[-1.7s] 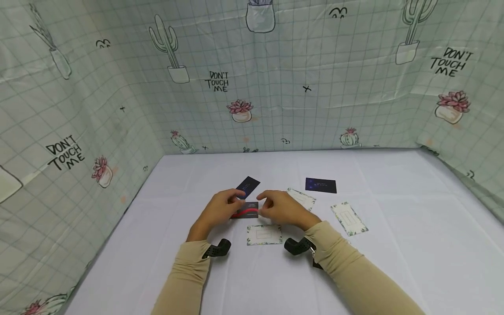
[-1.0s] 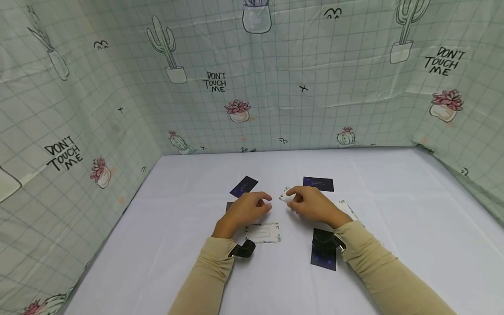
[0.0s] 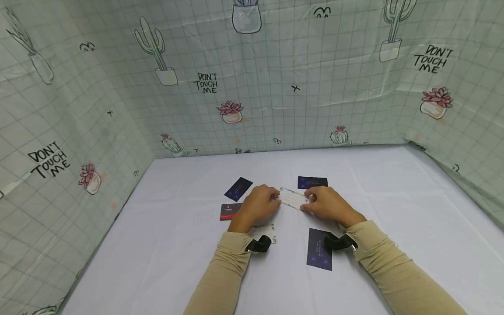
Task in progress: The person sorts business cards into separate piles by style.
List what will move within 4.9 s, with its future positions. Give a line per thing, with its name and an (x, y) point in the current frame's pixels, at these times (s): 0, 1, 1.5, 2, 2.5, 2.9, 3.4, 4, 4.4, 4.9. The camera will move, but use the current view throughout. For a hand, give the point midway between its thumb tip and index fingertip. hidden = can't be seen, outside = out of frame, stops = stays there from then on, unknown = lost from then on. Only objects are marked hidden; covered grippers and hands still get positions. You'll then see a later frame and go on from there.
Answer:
white floral business card: (293, 199) (287, 200) (286, 199) (281, 199) (276, 202) (274, 205) (272, 207) stops
left hand: (282, 197) (274, 194) (273, 195) (268, 196) (264, 201) (262, 205) (261, 208) (260, 211) (257, 204) (254, 204)
right hand: (304, 200) (301, 198) (300, 195) (296, 194) (290, 200) (289, 204) (287, 205) stops

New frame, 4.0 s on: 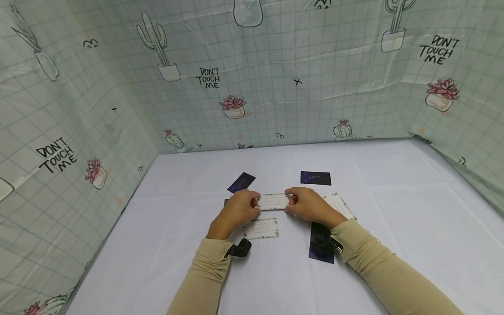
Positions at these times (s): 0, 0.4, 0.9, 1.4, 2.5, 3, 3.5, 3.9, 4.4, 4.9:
white floral business card: (261, 228) (261, 228) (261, 228) (261, 228) (260, 229) (259, 228) (259, 227) (259, 227) (259, 224) (263, 213)
left hand: (262, 205) (260, 198) (256, 199) (247, 218) (248, 226) (248, 227) (248, 226) (248, 225) (248, 221) (251, 211)
right hand: (287, 199) (287, 200) (287, 202) (287, 202) (276, 220) (276, 225) (277, 224) (276, 224) (275, 220) (276, 210)

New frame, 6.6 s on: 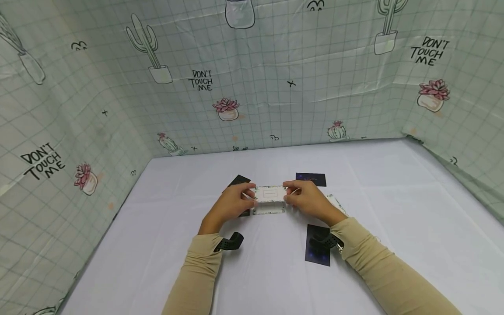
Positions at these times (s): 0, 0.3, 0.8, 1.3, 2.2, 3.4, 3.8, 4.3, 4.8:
white floral business card: (270, 194) (269, 197) (267, 203) (264, 205) (263, 207) (260, 213) stops
white floral business card: (336, 204) (336, 204) (336, 204) (336, 204) (336, 204) (331, 213) (333, 214) (331, 211) (328, 210)
left hand: (258, 193) (258, 195) (258, 201) (257, 203) (258, 203) (309, 208) (321, 208) (317, 210) (315, 208)
right hand: (284, 191) (285, 193) (285, 198) (284, 201) (287, 200) (338, 206) (338, 215) (336, 213) (337, 210)

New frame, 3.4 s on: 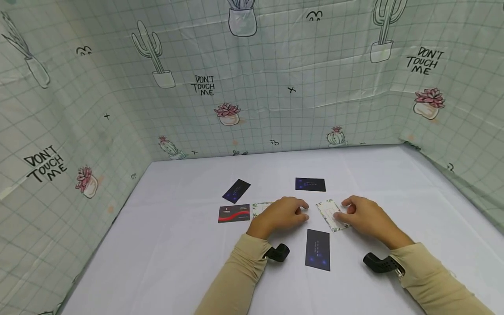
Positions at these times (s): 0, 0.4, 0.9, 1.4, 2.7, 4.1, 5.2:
white floral business card: (333, 215) (333, 215) (331, 213) (330, 211) (326, 207) (309, 199) (285, 195)
left hand: (309, 212) (321, 211) (317, 213) (315, 211) (311, 201) (296, 194) (274, 192)
right hand: (338, 210) (338, 219) (336, 217) (337, 214) (335, 209) (322, 192) (299, 188)

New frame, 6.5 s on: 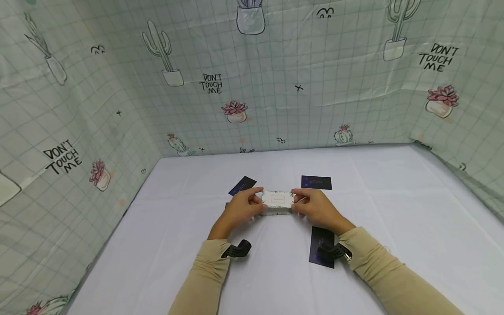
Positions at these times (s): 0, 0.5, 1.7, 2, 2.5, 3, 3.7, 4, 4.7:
white floral business card: (278, 199) (276, 204) (273, 207) (274, 207) (269, 205) stops
left hand: (267, 196) (265, 202) (263, 206) (263, 205) (241, 190) (234, 189) stops
right hand: (294, 198) (291, 203) (289, 204) (289, 204) (287, 197) (273, 184) (258, 178) (257, 179) (256, 182)

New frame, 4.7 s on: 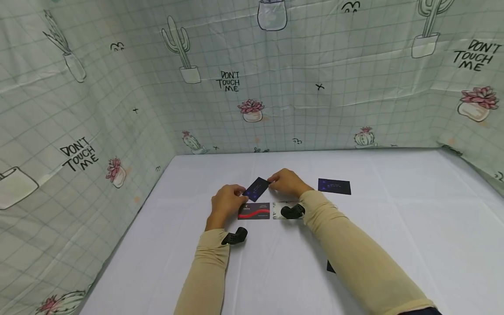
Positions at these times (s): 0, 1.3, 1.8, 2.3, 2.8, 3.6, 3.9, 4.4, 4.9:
dark purple business card: (256, 189) (258, 189) (259, 187) (262, 183) (270, 182) (284, 185) (292, 188) (304, 191) (310, 195)
left hand: (249, 193) (249, 194) (248, 190) (250, 181) (258, 177) (272, 179) (279, 182) (292, 187) (298, 192)
right hand: (271, 183) (270, 179) (273, 180) (277, 179) (285, 175) (300, 179) (307, 182) (319, 185) (326, 187)

